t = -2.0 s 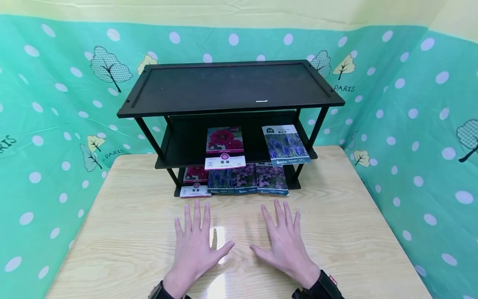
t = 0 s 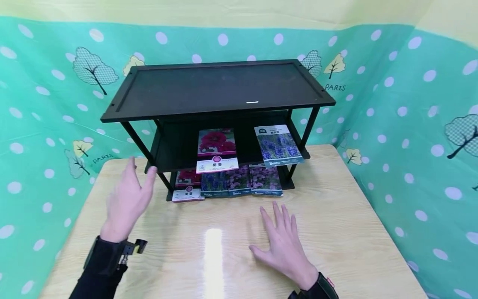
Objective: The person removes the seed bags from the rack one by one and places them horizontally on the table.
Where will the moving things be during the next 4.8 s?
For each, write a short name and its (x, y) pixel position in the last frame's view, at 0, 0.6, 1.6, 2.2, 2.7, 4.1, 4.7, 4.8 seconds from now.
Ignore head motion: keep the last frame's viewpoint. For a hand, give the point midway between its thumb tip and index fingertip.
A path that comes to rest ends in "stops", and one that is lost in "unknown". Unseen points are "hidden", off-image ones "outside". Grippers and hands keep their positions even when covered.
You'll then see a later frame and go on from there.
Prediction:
left hand: (139, 163) (139, 155) (148, 165) (147, 167) (149, 166) (151, 164) (149, 166) (148, 166)
right hand: (257, 231) (256, 231) (250, 233) (250, 231) (258, 226) (301, 201) (310, 159) (310, 155)

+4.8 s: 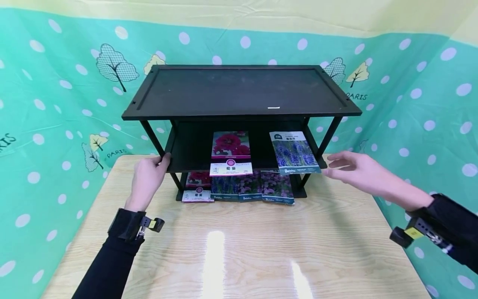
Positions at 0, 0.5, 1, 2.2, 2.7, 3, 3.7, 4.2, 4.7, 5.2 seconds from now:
lavender seed packet: (294, 152) (294, 152) (294, 152) (297, 155) (299, 154) (302, 156) (316, 171) (328, 186) (338, 204) (346, 208)
right hand: (329, 164) (327, 160) (322, 164) (325, 166) (329, 163) (334, 165) (350, 186) (366, 204) (377, 227) (381, 234)

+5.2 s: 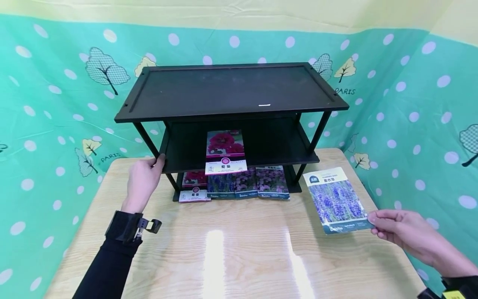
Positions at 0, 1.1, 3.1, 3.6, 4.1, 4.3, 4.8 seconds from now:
lavender seed packet: (338, 200) (331, 215) stops
right hand: (372, 223) (358, 233) (358, 239) unknown

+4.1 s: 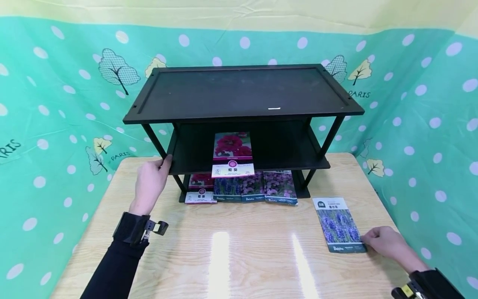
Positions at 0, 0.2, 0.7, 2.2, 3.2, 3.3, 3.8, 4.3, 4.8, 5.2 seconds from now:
right hand: (369, 244) (370, 236) (365, 213) (322, 193) (305, 180) (303, 178) (298, 167) (288, 164) (278, 166) (272, 166)

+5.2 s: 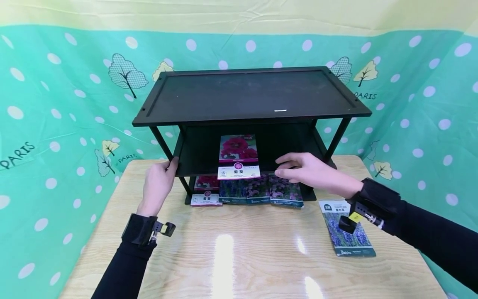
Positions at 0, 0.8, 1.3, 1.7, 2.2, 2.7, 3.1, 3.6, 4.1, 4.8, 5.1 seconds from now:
pink flower seed packet: (238, 156) (238, 156) (239, 156) (237, 155) (235, 156) (240, 158) (249, 162) (262, 166) (280, 172) (307, 177) (315, 185)
right hand: (277, 168) (266, 171) (263, 172) (258, 172) (255, 171) (262, 172) (273, 172) (291, 173) (309, 180) (341, 190) (352, 199)

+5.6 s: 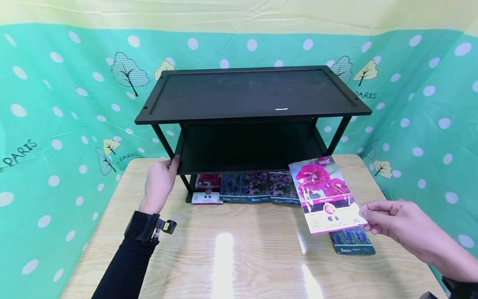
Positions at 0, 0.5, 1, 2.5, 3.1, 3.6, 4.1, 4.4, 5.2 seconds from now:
pink flower seed packet: (326, 194) (335, 201) (342, 214) (323, 237) (317, 232) (311, 229) stops
right hand: (364, 214) (372, 227) (381, 240) (352, 258) (343, 252) (337, 250) (336, 250) (336, 248) (340, 240)

